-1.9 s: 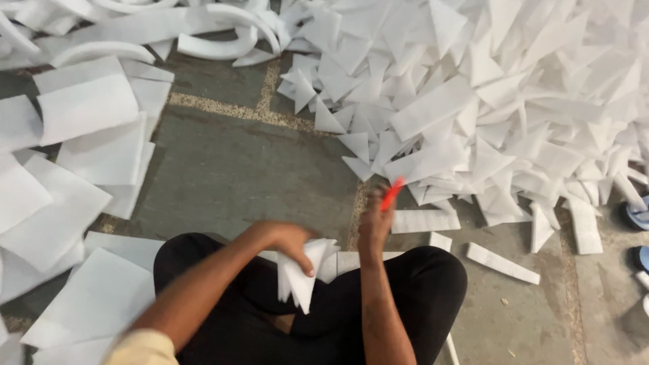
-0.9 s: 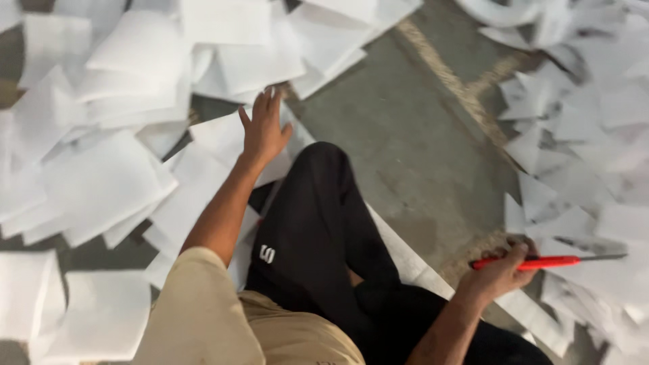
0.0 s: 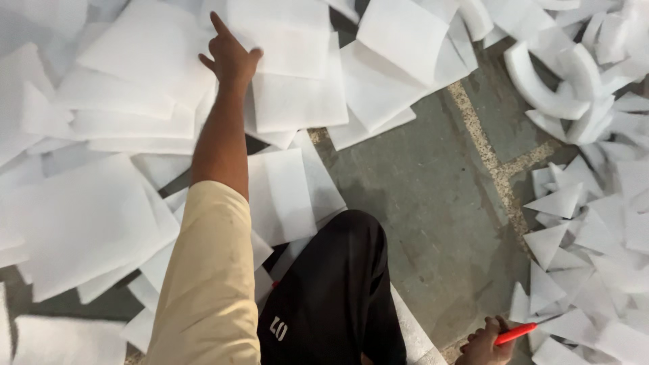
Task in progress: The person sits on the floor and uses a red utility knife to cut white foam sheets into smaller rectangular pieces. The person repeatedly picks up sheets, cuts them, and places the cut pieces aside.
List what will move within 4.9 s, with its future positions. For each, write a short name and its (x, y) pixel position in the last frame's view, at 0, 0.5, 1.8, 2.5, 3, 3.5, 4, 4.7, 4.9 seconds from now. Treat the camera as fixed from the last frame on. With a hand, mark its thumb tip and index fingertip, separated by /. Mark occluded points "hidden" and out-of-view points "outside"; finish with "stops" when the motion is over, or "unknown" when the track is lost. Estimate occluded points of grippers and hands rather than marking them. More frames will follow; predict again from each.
red utility knife: (515, 334) (505, 335) (459, 244) (453, 223) (456, 206) (422, 288) (417, 321) (450, 205) (449, 201)
white foam sheet: (279, 39) (344, 101) (422, 229) (423, 231) (424, 233) (425, 232) (418, 224) (422, 231) (421, 234)
left hand: (258, 55)/(212, 18) (315, 131)/(292, 108) (403, 255)/(431, 219) (400, 254)/(432, 215) (400, 257)/(432, 214) (400, 257)/(432, 214) (406, 241)/(410, 228) (410, 235)/(425, 212) (410, 236)/(426, 212)
right hand: (492, 322)/(495, 319) (480, 323)/(489, 319) (442, 260)/(466, 247) (440, 245)/(462, 227) (444, 231)/(461, 207) (411, 319)/(428, 287) (407, 355)/(425, 324) (438, 233)/(454, 208) (439, 225)/(453, 200)

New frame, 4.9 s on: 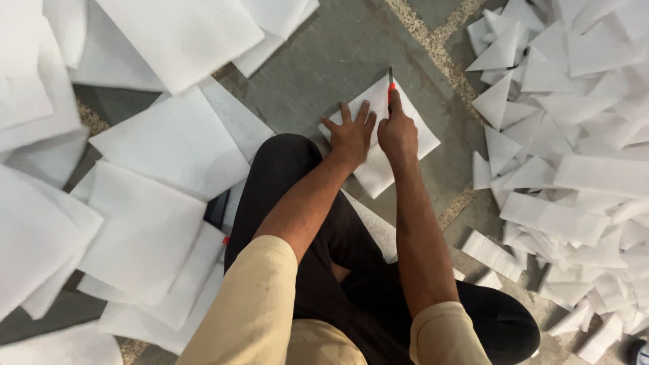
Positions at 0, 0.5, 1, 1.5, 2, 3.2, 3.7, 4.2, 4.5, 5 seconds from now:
red utility knife: (391, 90) (375, 212) (387, 173) (392, 113) (374, 215) (400, 118) (381, 200) (445, 180) (438, 184) (431, 185)
white foam sheet: (380, 137) (382, 132) (387, 133) (386, 135) (386, 136) (389, 135) (390, 137) (405, 164) (395, 164) (397, 162)
left hand: (363, 143)/(372, 111) (362, 159)/(373, 110) (366, 161)/(372, 112) (358, 154)/(370, 113) (359, 154)/(371, 115) (367, 149)/(381, 115) (365, 150)/(381, 117) (369, 157)/(378, 132) (379, 156)/(368, 124) (393, 167)/(391, 149)
right hand: (387, 120)/(395, 88) (373, 246)/(381, 212) (382, 205)/(396, 173) (387, 142)/(398, 111) (372, 247)/(380, 214) (391, 149)/(404, 118) (376, 231)/(387, 199) (429, 191)/(437, 187) (418, 188)/(415, 190) (413, 183)/(412, 174)

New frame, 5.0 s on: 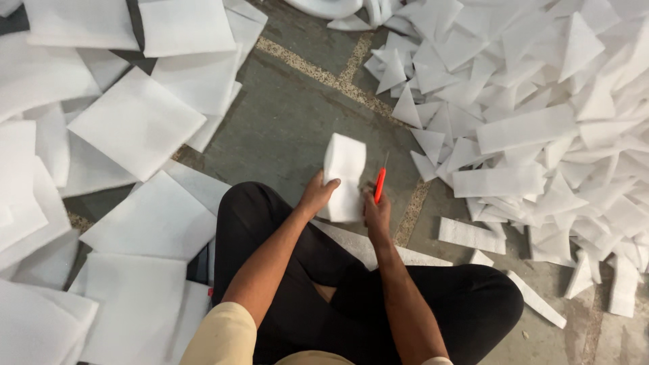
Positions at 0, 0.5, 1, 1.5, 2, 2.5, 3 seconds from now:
red utility knife: (380, 185) (357, 191) (350, 215) (357, 203) (397, 190) (426, 202) (403, 192)
white foam sheet: (345, 177) (334, 192) (335, 211) (344, 211) (355, 213) (369, 262) hidden
left hand: (340, 181)/(338, 170) (326, 171)/(326, 163) (336, 195)/(335, 184) (341, 216)/(342, 195) (347, 201)/(343, 177) (378, 271)/(394, 246) (347, 193)/(335, 163)
right hand: (364, 189)/(364, 183) (341, 202)/(348, 199) (340, 220)/(345, 209) (346, 220)/(355, 204) (385, 195)/(386, 206) (429, 193)/(416, 192) (400, 184)/(388, 186)

